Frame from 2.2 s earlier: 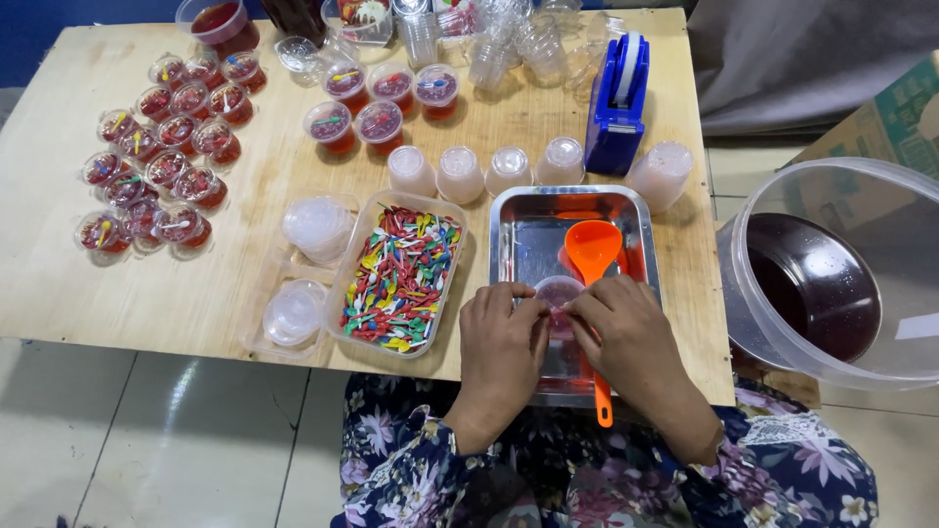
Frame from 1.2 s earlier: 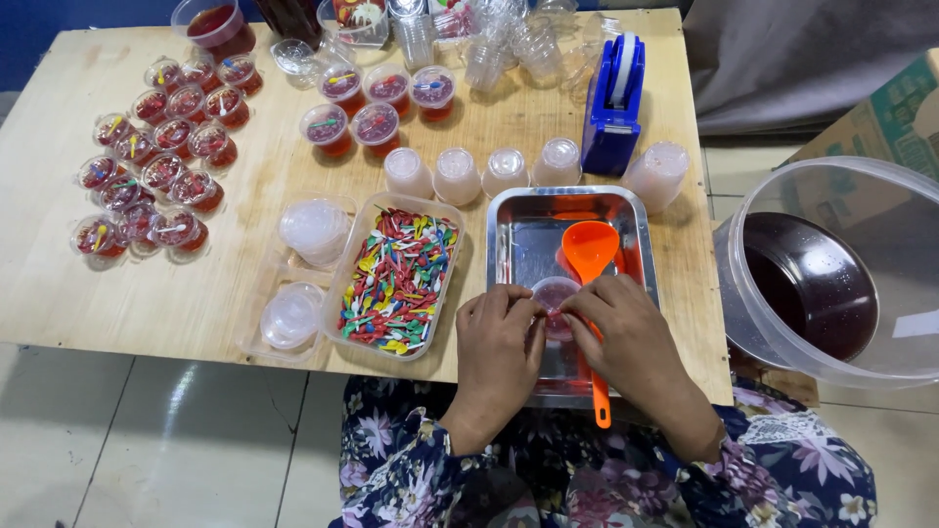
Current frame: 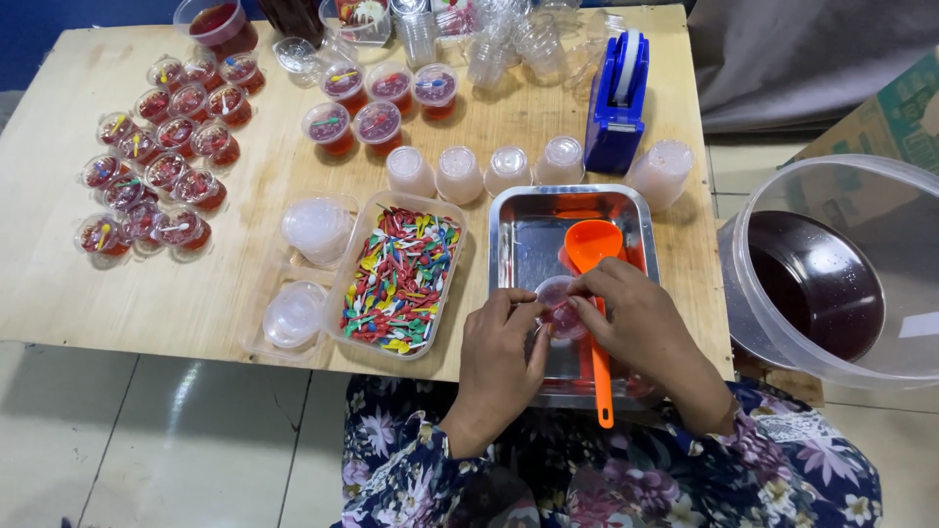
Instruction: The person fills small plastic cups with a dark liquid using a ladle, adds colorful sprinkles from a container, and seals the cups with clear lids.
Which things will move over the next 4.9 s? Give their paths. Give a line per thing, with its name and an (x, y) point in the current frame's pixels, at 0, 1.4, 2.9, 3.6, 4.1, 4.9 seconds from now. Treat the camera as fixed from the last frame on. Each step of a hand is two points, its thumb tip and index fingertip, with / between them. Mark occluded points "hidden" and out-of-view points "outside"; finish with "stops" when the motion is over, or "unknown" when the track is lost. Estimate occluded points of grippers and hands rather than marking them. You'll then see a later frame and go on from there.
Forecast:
left hand: (547, 327)/(547, 313) (618, 103)/(604, 116) (612, 146)/(601, 152) (613, 139)/(591, 141) (610, 137)/(591, 137) (605, 142)/(601, 143)
right hand: (572, 300)/(572, 293) (638, 112)/(641, 110) (632, 149)/(629, 153) stops

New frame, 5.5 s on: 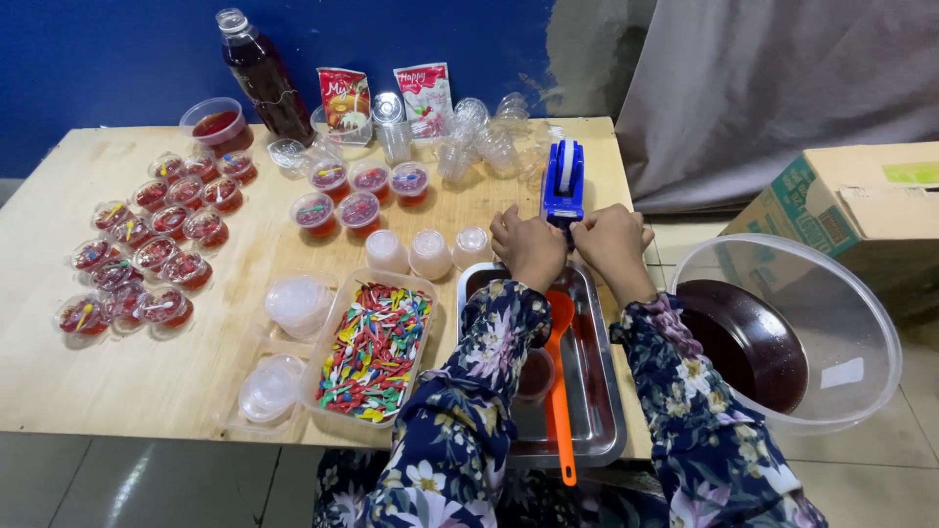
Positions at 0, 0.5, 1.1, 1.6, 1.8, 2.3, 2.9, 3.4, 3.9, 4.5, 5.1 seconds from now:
strip of clear tape: (566, 224) (539, 265) (519, 349) (523, 372) (518, 374) (520, 372) (521, 373) (523, 374) hidden hidden hidden
left hand: (552, 231)/(547, 236) (533, 283)/(527, 282) (522, 366)/(519, 365) (517, 388)/(514, 377) (507, 390)/(501, 372) (508, 397)/(512, 383) (508, 398)/(523, 379) (506, 401)/(516, 385) (506, 392)/(516, 371) (504, 397)/(517, 372) (507, 413)/(522, 388)
right hand: (580, 230)/(578, 234) (577, 273)/(568, 260) (532, 358)/(530, 351) (531, 372)/(528, 372) (535, 372)/(533, 371) (526, 365)/(527, 372) (519, 362)/(520, 363) (535, 348)/(529, 339) (553, 392)/(530, 375) (561, 412)/(536, 390) (559, 400)/(527, 367)

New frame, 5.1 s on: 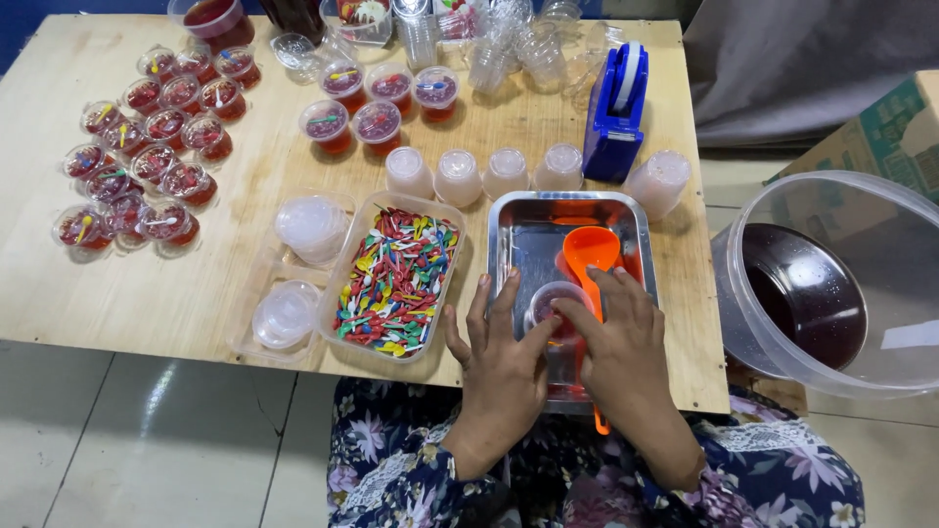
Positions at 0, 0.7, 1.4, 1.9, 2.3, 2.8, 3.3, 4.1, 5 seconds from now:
lidded cup of red liquid: (560, 312) (560, 313) (558, 316) (556, 316) (547, 312) (499, 168) (460, 115) (443, 130) (442, 133)
tiny red plastic spoon: (566, 308) (566, 309) (561, 313) (559, 312) (552, 307) (499, 161) (462, 110) (444, 122) (444, 125)
left hand: (539, 351)/(559, 326) (543, 350)/(553, 311) (552, 344)/(533, 289) (546, 343)/(531, 301) (529, 344)/(523, 301) (451, 165)/(476, 151) (442, 77)/(444, 103) (427, 100)/(427, 113) (665, 133)/(662, 169)
right hand: (594, 341)/(562, 304) (602, 356)/(569, 332) (597, 315)/(587, 285) (581, 310)/(573, 284) (573, 304)/(564, 280) (534, 158)/(524, 134) (485, 110)/(484, 97) (469, 122)/(464, 109) (708, 186)/(694, 167)

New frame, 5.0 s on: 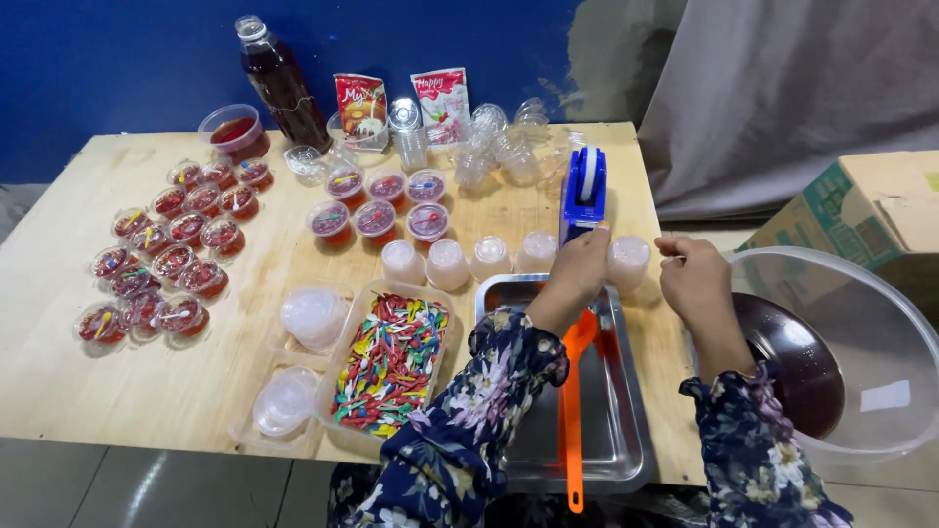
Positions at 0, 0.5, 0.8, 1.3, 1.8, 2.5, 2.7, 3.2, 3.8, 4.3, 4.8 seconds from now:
orange plastic ladle: (572, 367) (572, 367) (572, 367) (572, 367) (572, 367) (591, 384) (737, 370) (773, 329) (771, 351) (754, 343) (746, 355)
empty clear plastic cup: (629, 257) (637, 250) (646, 247) (572, 376) (529, 388) (514, 377) (532, 386) (531, 379) (554, 389) stops
left hand: (616, 223)/(622, 250) (635, 224)/(631, 240) (643, 233)/(635, 227) (573, 381)/(565, 353) (520, 402)/(501, 341) (518, 400)/(479, 339) (536, 407)/(499, 344) (541, 400)/(498, 334) (560, 414)/(528, 343) (560, 420)/(543, 358) (563, 419)/(545, 358)
right hand: (671, 259)/(657, 243) (667, 258)/(656, 242) (668, 262)/(666, 230) (605, 414)/(586, 382) (585, 438)/(561, 410) (606, 416)/(607, 396) (757, 394)/(786, 390) (809, 333)/(803, 328) (785, 339)/(776, 344) (773, 348)/(766, 338) (777, 350)/(764, 347)

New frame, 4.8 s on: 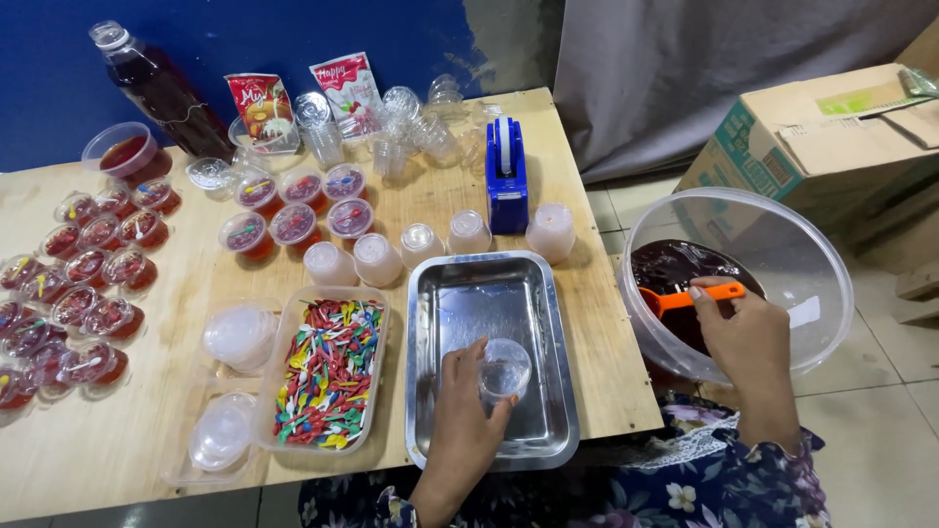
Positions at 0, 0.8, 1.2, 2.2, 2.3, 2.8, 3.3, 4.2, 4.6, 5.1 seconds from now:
empty clear plastic cup: (502, 371) (489, 349) stops
left hand: (511, 395)/(486, 339) (503, 374)/(468, 318) (505, 373)/(471, 320) stops

